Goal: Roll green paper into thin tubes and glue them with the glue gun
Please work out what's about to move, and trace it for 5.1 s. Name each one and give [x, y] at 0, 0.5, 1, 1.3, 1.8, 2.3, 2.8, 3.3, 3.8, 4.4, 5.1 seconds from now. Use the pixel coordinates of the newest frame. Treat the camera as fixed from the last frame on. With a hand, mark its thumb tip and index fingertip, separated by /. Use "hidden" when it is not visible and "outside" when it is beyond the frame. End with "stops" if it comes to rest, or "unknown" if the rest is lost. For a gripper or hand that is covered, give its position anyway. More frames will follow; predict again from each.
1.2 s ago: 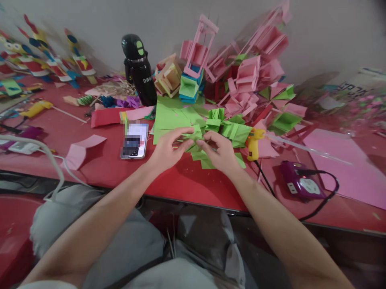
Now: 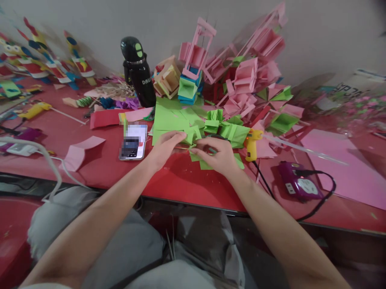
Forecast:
small folded green paper piece: [191, 142] [193, 146] [190, 150] [189, 151] [191, 145] [192, 142] [195, 139] stops
left hand: [187, 134]/[187, 141] [192, 145]/[192, 146] [189, 147]/[188, 151] [187, 146]/[186, 151] [186, 143]/[183, 149] [190, 140]/[188, 143] [191, 140]/[190, 138] [193, 141]/[193, 140] [189, 139]/[193, 141] [186, 142]/[190, 145] [188, 144]/[193, 146]
right hand: [194, 148]/[196, 148] [198, 144]/[197, 147] [195, 148]/[194, 151] [193, 149]/[194, 150] [199, 143]/[197, 143] [196, 145]/[196, 148] [200, 140]/[199, 143] [197, 144]/[195, 143] [195, 146]/[196, 146] stops

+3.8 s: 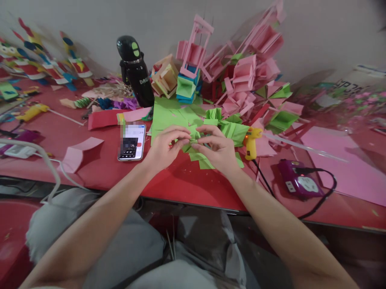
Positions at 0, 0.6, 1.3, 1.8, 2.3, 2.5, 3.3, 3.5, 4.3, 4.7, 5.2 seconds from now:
left hand: [188, 139]/[191, 141] [184, 141]/[189, 144] [187, 144]/[191, 146] [186, 141]/[188, 142] [185, 139]/[184, 139] [185, 139]/[186, 141] [186, 139]/[183, 139] [186, 139]/[183, 140] [188, 141]/[183, 133] [187, 144]/[186, 139] [189, 144]/[186, 144]
right hand: [194, 145]/[195, 145] [193, 146]/[195, 146] [192, 148]/[194, 145] [196, 144]/[196, 144] [198, 142]/[198, 143] [197, 143]/[197, 144] [197, 143]/[197, 143] [197, 143]/[197, 144] [197, 144]/[197, 143] [196, 143]/[205, 137] [194, 144]/[193, 139]

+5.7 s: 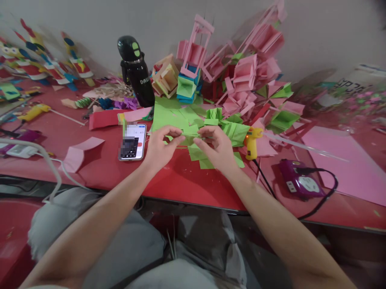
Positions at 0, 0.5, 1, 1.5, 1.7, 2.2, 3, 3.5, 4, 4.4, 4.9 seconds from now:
small folded green paper piece: [190, 138] [193, 141] [194, 141] [195, 142] [194, 141] [193, 144] [191, 148] [189, 151] [188, 152] [188, 153] [189, 157]
left hand: [184, 137]/[182, 137] [192, 148]/[190, 147] [192, 147]/[189, 142] [193, 151]/[195, 137] [192, 150]/[194, 136] [190, 140]/[190, 143] [190, 146]/[191, 148] [187, 149]/[187, 151] [188, 150]/[186, 151] [186, 149]/[187, 151] [189, 152]/[189, 154]
right hand: [196, 140]/[200, 134] [196, 137]/[199, 146] [193, 142]/[200, 149] [201, 146]/[193, 133] [201, 145]/[192, 134] [201, 143]/[191, 142] [196, 143]/[191, 143] [194, 146]/[190, 149] [193, 148]/[189, 151] stops

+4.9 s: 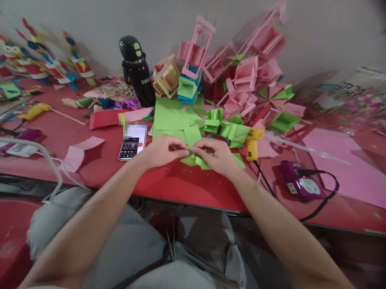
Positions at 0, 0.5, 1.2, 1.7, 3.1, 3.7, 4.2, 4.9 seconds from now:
small folded green paper piece: [189, 157] [191, 152] [194, 148] [198, 144] [193, 142] [191, 146] [193, 146] [193, 143]
left hand: [189, 153]/[189, 154] [187, 151]/[187, 153] [186, 148]/[187, 152] [195, 148]/[195, 144] [189, 143]/[191, 145] [185, 145]/[188, 148] [188, 146]/[191, 147] [189, 145]/[190, 145]
right hand: [192, 149]/[191, 153] [196, 146]/[195, 150] [198, 143]/[197, 147] [200, 138]/[200, 143] [196, 146]/[196, 147] [194, 149]/[195, 151] [195, 147]/[195, 152] [196, 145]/[196, 148]

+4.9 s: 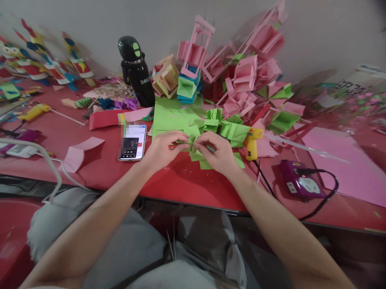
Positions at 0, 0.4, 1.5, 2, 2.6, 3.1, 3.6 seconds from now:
small folded green paper piece: [192, 143] [190, 143] [190, 142] [191, 144] [192, 152] [177, 143] [200, 133]
bunch of folded green paper pieces: [235, 132] [235, 132] [235, 132] [235, 132] [235, 132] [234, 127] [229, 124]
left hand: [189, 145]/[189, 145] [184, 140]/[185, 144] [186, 143]/[183, 145] [191, 141]/[187, 144] [190, 144]/[188, 147] [178, 139]/[181, 139] [211, 130]/[210, 129]
right hand: [196, 145]/[195, 147] [197, 145]/[197, 148] [198, 143]/[198, 143] [195, 144]/[197, 138] [193, 147]/[195, 154] [233, 136]/[228, 112] [202, 135]/[204, 131]

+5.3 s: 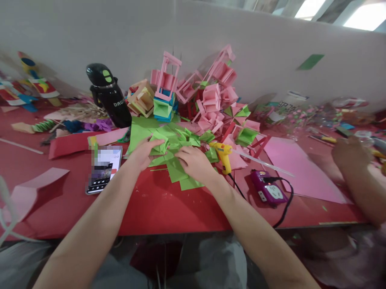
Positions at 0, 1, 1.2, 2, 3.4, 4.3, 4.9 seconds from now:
small folded green paper piece: [159, 145] [164, 143] [163, 143] [159, 142] [157, 144] [152, 136] [150, 145]
flat green paper rectangle: [196, 181] [196, 181] [196, 181] [196, 181] [196, 181] [195, 180] [186, 204]
right hand: [179, 158]/[174, 159] [168, 170]/[169, 173] [172, 164]/[171, 167] [174, 163]/[173, 167] [201, 180]/[203, 184] [195, 185]/[195, 179] [187, 204]/[190, 190]

